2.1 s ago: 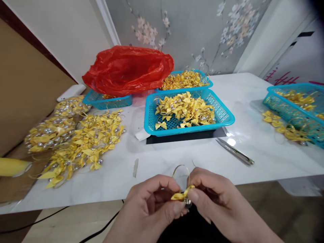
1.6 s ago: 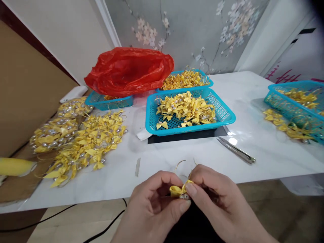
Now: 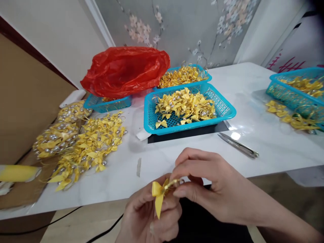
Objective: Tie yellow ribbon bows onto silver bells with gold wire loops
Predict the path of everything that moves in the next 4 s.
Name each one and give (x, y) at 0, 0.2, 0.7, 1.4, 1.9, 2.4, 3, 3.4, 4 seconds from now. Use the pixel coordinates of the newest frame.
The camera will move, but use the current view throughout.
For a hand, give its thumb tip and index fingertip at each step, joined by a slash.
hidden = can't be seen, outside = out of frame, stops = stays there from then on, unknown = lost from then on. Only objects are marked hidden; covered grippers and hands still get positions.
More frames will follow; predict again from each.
yellow ribbon bow with silver bell and gold loop: (162, 191) (173, 168) (178, 169) (177, 173) (174, 170) (173, 173) (174, 170) (168, 169) (166, 168)
thin yellow thread: hidden hidden hidden hidden (183, 177) (187, 177) (174, 186) (175, 189) (177, 193)
left hand: (160, 187)/(172, 188) (154, 168)/(179, 171) (180, 170)/(170, 156) (179, 175)/(182, 169) (170, 180)/(174, 172) (171, 180)/(169, 170) (169, 178)/(181, 179) (177, 179)/(181, 178) (175, 177)/(181, 181)
right hand: (175, 187)/(170, 190) (176, 172)/(177, 183) (179, 162)/(185, 174) (184, 149)/(180, 154) (187, 183)/(186, 193) (192, 178)/(188, 188) (179, 200)/(172, 211) (186, 201)/(166, 192) (184, 177)/(170, 180)

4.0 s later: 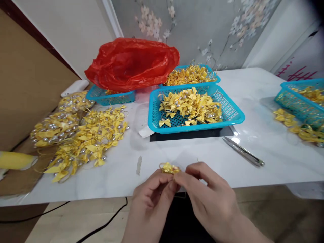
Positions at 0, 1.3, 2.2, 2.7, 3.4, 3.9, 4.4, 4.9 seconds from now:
yellow ribbon bow with silver bell and gold loop: (170, 169) (170, 172) (170, 172) (173, 182) (174, 181) (176, 185) (174, 180) (184, 178)
silver thread snips: (245, 152) (245, 152) (245, 152) (245, 152) (245, 152) (245, 152) (245, 152) (250, 149)
thin yellow thread: (180, 196) (174, 197) (175, 200) (190, 171) (202, 180) (210, 178) (188, 201) (198, 199)
left hand: (179, 178)/(184, 184) (167, 173)/(171, 183) (172, 177)/(177, 182) (168, 180)/(169, 195) (177, 179)/(157, 197) (180, 182)/(164, 191) (175, 177)/(168, 182) (181, 181)/(183, 179)
right hand: (188, 180)/(174, 182) (184, 175)/(173, 179) (185, 174)/(174, 181) (208, 143)/(207, 151) (229, 161)/(224, 168) (250, 146)/(246, 151) (239, 147)/(234, 145) (238, 151)/(236, 150)

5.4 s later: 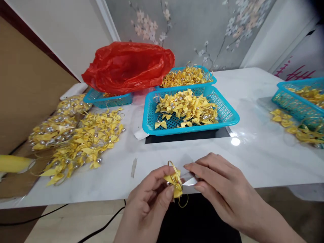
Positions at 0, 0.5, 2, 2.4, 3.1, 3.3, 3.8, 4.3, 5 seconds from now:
yellow ribbon bow with silver bell and gold loop: (175, 182) (176, 185) (174, 184) (173, 185) (174, 185) (175, 185) (173, 188) (172, 186) (165, 182)
silver thread snips: (192, 179) (191, 170) (182, 172) (184, 175) (181, 179) (180, 180) (190, 167) (204, 151) (217, 154)
left hand: (173, 184)/(174, 169) (173, 184)/(177, 173) (172, 185)/(177, 175) (173, 185)/(175, 175) (172, 185)/(175, 175) (172, 187)/(177, 175) (174, 188)/(175, 178) (173, 186)/(171, 178) (165, 187)/(166, 176)
right hand: (196, 180)/(185, 171) (197, 171)/(189, 165) (189, 171)/(180, 170) (192, 175)/(182, 173) (185, 178)/(179, 180) (185, 178)/(180, 182) (194, 169)/(185, 165) (208, 155)/(202, 148) unknown

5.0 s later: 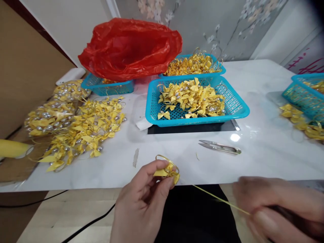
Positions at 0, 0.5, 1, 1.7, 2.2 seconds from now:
yellow ribbon bow with silver bell and gold loop: (169, 171) (168, 171) (176, 181) stops
thin yellow thread: hidden hidden (213, 198) (189, 179) hidden
left hand: (169, 176)/(170, 166) (169, 175)/(167, 166) (177, 182)/(176, 174) (178, 184)/(177, 175) (178, 183)/(179, 178)

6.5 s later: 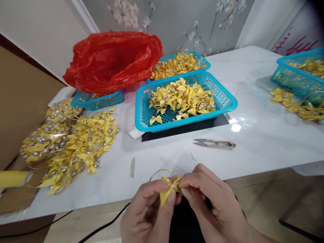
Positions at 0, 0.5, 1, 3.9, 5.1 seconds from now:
yellow ribbon bow with silver bell and gold loop: (171, 187) (171, 187) (171, 185) (160, 180) (162, 171)
right hand: (188, 190)/(176, 195) (187, 188)/(178, 197) (185, 183)/(173, 191) outside (174, 181)/(169, 181)

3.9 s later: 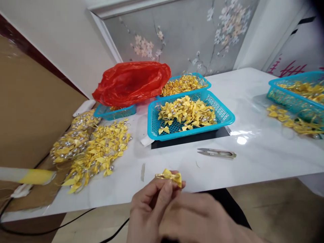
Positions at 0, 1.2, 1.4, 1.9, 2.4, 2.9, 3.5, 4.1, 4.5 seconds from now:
yellow ribbon bow with silver bell and gold loop: (171, 178) (171, 172) (171, 177) (172, 178) (173, 179) (171, 178) (168, 177) (172, 179) (175, 184)
left hand: (174, 182)/(178, 186) (175, 184)/(180, 189) (165, 178)/(170, 179) (168, 179)/(174, 182) (172, 178)/(177, 184) (172, 179)/(177, 186) (165, 177)/(168, 187) (172, 181)/(175, 194) (169, 182)/(173, 195)
right hand: (162, 224)/(153, 220) (181, 182)/(178, 182) (189, 175)/(177, 178) (179, 175)/(171, 176) (180, 177)/(168, 178) (180, 175)/(173, 184) (180, 165)/(183, 175) (180, 169)/(179, 178) (190, 147)/(193, 152)

